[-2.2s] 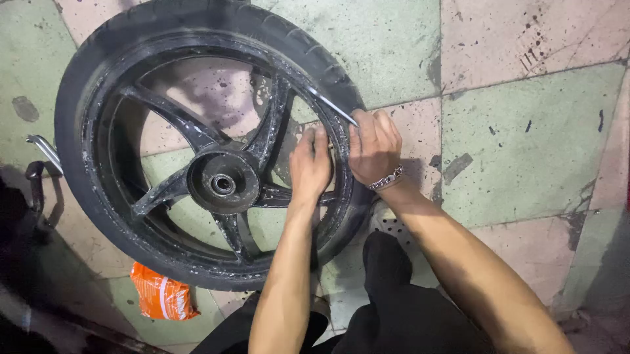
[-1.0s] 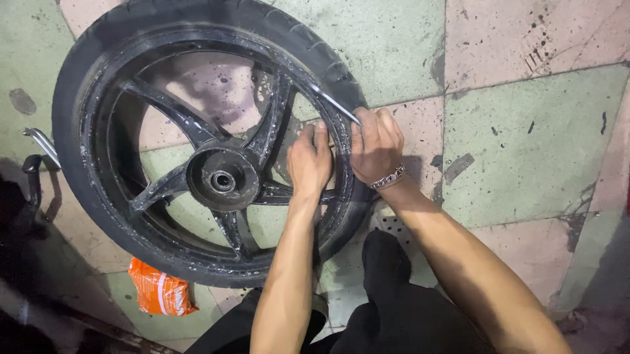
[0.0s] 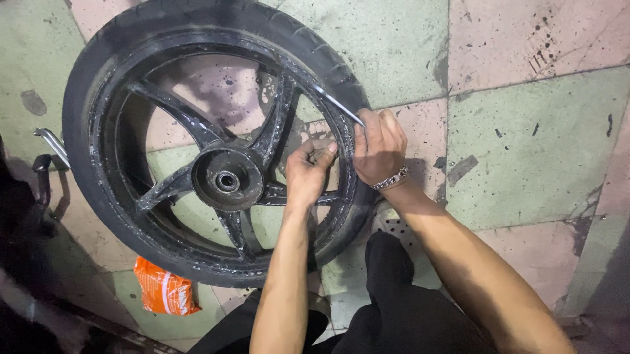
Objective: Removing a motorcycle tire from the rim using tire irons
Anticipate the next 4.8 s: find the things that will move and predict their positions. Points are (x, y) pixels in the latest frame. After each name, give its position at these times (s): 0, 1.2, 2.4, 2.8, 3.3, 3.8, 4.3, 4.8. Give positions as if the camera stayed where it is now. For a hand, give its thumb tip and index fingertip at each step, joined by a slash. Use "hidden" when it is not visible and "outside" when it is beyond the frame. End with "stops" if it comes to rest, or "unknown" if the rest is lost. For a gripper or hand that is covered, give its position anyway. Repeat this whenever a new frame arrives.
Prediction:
black motorcycle wheel with tire: (223, 155) (223, 163) (226, 162) (224, 162) (223, 163) (232, 165) (230, 163) (227, 163)
small silver open-end wrench: (344, 108) (429, 113) stops
left hand: (338, 145)/(334, 144) (356, 144)/(330, 140) (352, 148)/(332, 145) (350, 148)/(331, 142) (351, 146)/(330, 141) (229, 210)/(221, 194) (239, 208)/(228, 183) (340, 159)/(314, 149)
right hand: (358, 125)/(357, 115) (356, 132)/(367, 121) (354, 134)/(360, 126) stops

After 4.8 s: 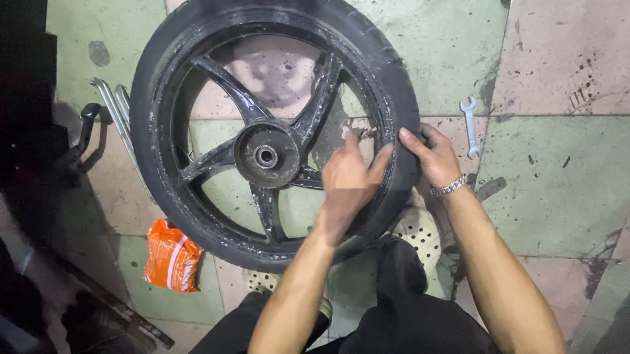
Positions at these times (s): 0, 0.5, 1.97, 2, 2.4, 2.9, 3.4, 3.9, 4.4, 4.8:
black motorcycle wheel with tire: (273, 138) (270, 137) (270, 139) (269, 140) (284, 131) (291, 138) (319, 134) (315, 132) (303, 131) (311, 132)
long steel tire iron: (120, 130) (120, 130) (120, 130) (120, 130) (120, 130) (120, 146) (129, 160) (141, 137) (136, 159) (133, 174)
flat steel tire iron: (124, 104) (124, 104) (124, 104) (124, 104) (124, 104) (124, 104) (140, 145) (160, 123) (158, 148) (170, 172)
left hand: (388, 147)/(359, 138) (400, 141)/(374, 131) (346, 205)/(347, 200) (346, 201)/(348, 197) (234, 190)/(238, 175) (147, 159)/(116, 149) (140, 155)/(128, 153) (166, 127)/(157, 128) (158, 155)/(148, 152) (156, 171)/(149, 169)
right hand: (397, 130)/(401, 128) (396, 130)/(402, 132) (395, 163)/(429, 134) (396, 164)/(432, 134) (394, 171)/(423, 143) (350, 207)/(407, 177) (400, 150)/(456, 115) (384, 168)/(447, 136) (392, 119)/(445, 65) (379, 74)/outside

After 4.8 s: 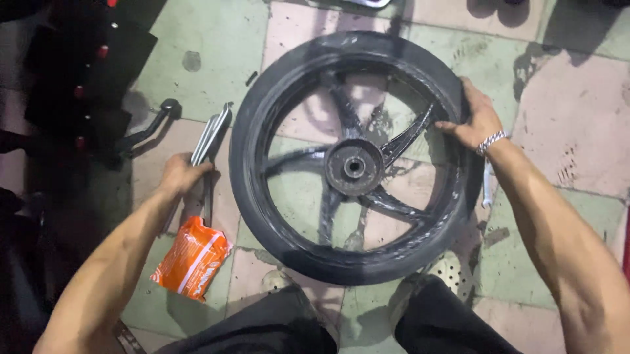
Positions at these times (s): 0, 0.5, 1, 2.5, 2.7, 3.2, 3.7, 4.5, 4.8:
black motorcycle wheel with tire: (355, 159) (352, 182) (355, 190) stops
long steel tire iron: (194, 162) (189, 180) (259, 147) (429, 19) (434, 21) (400, 37) (364, 22) (383, 123) (359, 144)
flat steel tire iron: (209, 172) (232, 193) stops
grooved steel tire iron: (200, 160) (202, 171) (277, 140) (240, 132) stops
left hand: (211, 165)/(200, 163) (204, 176)/(200, 171) (269, 146)/(273, 155) (335, 69)/(315, 60) (334, 67)/(313, 58) (331, 69)/(314, 56) (336, 64)/(319, 65) (336, 75)/(325, 65) (334, 78)/(325, 64)
right hand: (434, 122)/(460, 75) (398, 118)/(396, 60) (375, 145)/(336, 105) (470, 11)/(498, 1) (467, 38)/(475, 33) (407, 54)/(399, 56) (378, 16)/(385, 23) (376, 163)/(396, 159) (349, 179)/(368, 172)

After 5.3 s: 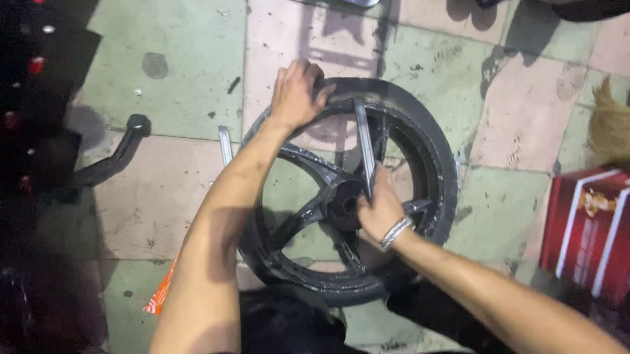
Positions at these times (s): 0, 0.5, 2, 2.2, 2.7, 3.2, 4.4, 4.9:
long steel tire iron: (367, 162) (362, 164) (364, 173) (346, 153) (365, 158) (365, 153) (408, 159) (407, 136)
flat steel tire iron: (215, 197) (215, 201) (344, 132) (387, 140) (468, 114) (453, 113) (431, 90) (446, 66)
left hand: (333, 90)/(318, 78) (216, 168)/(202, 169) (355, 171)/(352, 178) (353, 167)/(350, 172) (381, 183)/(356, 169) (383, 177)/(359, 161) (419, 170)/(403, 172) (425, 141)/(404, 134)
right hand: (361, 196)/(374, 163) (343, 197)/(361, 161) (363, 185)/(364, 168) (396, 183)/(396, 178) (501, 125)/(491, 115) (481, 113)/(486, 113) (450, 94)/(473, 78) (470, 69)/(485, 47)

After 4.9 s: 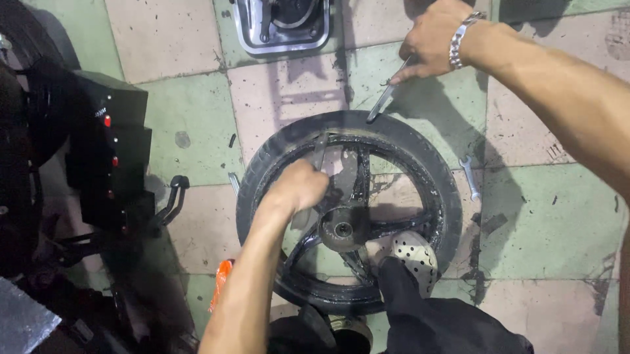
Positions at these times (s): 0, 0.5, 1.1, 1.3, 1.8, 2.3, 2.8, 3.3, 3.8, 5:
long steel tire iron: (311, 182) (324, 196) (320, 192) (316, 181) (318, 179) (333, 203) (327, 185) stops
flat steel tire iron: (392, 87) (380, 96) (375, 96) (374, 97) (378, 121) (389, 153) (377, 168) (406, 144) (444, 142) (429, 112)
left hand: (317, 187)/(320, 176) (331, 203)/(328, 200) (327, 199)/(329, 206) (322, 184)/(327, 185) (331, 174)/(319, 176) (345, 212)/(334, 200) (334, 205)/(319, 192) (332, 201)/(320, 187) (334, 198)/(323, 190) (336, 196)/(327, 188)
right hand: (392, 94)/(417, 61) (375, 100)/(406, 65) (375, 104)/(412, 67) (370, 100)/(381, 71) (389, 120)/(397, 117) (390, 161)/(391, 165) (374, 180)/(382, 174) (414, 148)/(426, 145) (460, 143)/(450, 136) (423, 109)/(448, 100)

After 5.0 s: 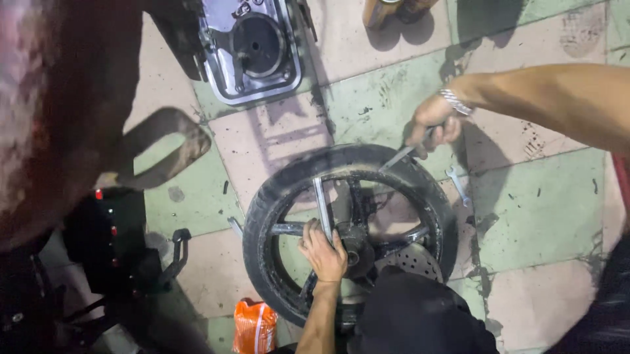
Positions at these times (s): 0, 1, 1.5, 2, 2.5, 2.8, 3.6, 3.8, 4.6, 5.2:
flat steel tire iron: (408, 149) (408, 166) (390, 153) (382, 143) (380, 146) (376, 143) (386, 158) (399, 152) (395, 191) (383, 209)
right hand: (402, 146)/(424, 138) (414, 169)/(426, 170) (399, 147)/(415, 136) (386, 145)/(399, 133) (385, 144)/(396, 132) (376, 142)/(389, 130) (404, 144)/(413, 148) (403, 149)/(414, 162) (394, 193)/(396, 205) (374, 211)/(387, 201)

